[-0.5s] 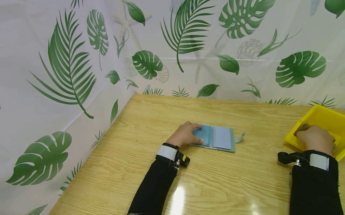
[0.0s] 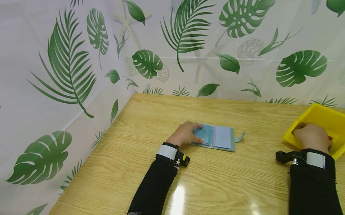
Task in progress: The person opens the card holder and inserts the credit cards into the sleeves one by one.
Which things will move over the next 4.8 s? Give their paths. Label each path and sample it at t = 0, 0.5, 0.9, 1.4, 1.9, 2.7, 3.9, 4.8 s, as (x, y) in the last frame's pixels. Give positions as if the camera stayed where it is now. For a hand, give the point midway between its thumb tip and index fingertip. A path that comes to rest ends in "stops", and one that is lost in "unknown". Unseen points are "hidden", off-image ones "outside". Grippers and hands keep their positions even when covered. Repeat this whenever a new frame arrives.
blue card with black stripe: hidden hidden (254, 123) (263, 114) (247, 106) (206, 110) (204, 132) (209, 134)

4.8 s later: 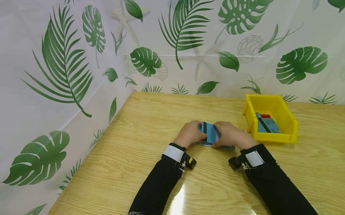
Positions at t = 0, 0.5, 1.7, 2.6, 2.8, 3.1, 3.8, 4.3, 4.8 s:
light blue card holder: (215, 138) (214, 138) (215, 138) (216, 138) (216, 138) (215, 140) (214, 141) (211, 136) (207, 129)
blue card with black stripe: (208, 133) (205, 132) (208, 133) (209, 133) (210, 133) (210, 132) (212, 133) (215, 133) (218, 133)
left hand: (207, 127) (204, 126) (206, 127) (208, 127) (208, 127) (210, 127) (209, 135) (215, 138) (221, 135)

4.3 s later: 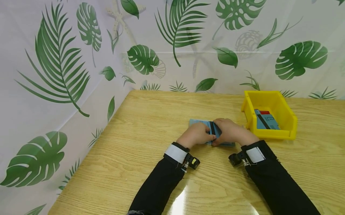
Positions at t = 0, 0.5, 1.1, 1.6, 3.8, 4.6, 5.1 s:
light blue card holder: (210, 134) (205, 127) (211, 133) (211, 132) (214, 135) stops
blue card with black stripe: (266, 121) (266, 121) (266, 121) (266, 121) (260, 115) (260, 115) (262, 112)
left hand: (214, 136) (220, 132) (205, 126) (201, 127) stops
right hand: (214, 130) (214, 131) (217, 129) (215, 128) (258, 118) (261, 114) (266, 110)

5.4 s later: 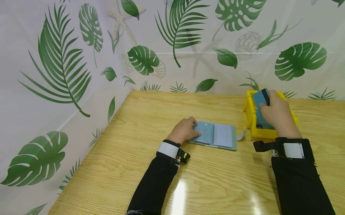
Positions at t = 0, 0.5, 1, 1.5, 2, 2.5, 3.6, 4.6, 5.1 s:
blue card with black stripe: (261, 100) (235, 106) (225, 130) (223, 134) (214, 132) (210, 133) (207, 132) stops
right hand: (262, 99) (236, 103) (224, 120) (223, 124) (219, 125) (217, 125) (215, 123) (214, 123) (211, 124)

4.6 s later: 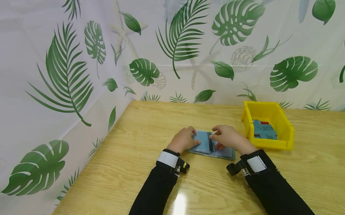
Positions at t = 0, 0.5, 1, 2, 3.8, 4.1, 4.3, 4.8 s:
blue card with black stripe: hidden hidden hidden hidden hidden (255, 124) (254, 121) (254, 109)
right hand: (213, 131) (210, 132) (219, 123) unknown

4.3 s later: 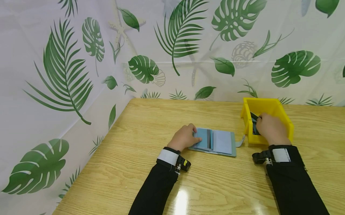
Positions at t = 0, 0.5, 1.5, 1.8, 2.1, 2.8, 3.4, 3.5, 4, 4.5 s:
blue card with black stripe: (255, 118) (255, 106) (217, 119) (209, 125) (206, 127) (206, 129) (198, 131) (199, 132) (199, 135) (202, 135)
left hand: (202, 134) (202, 134) (202, 133) (204, 132) (203, 132) (205, 130) (201, 120) (201, 121) (201, 126) (204, 126)
right hand: (257, 120) (259, 107) (222, 115) (214, 120) (211, 122) (210, 125) (207, 131) (207, 132) (210, 138) (212, 139)

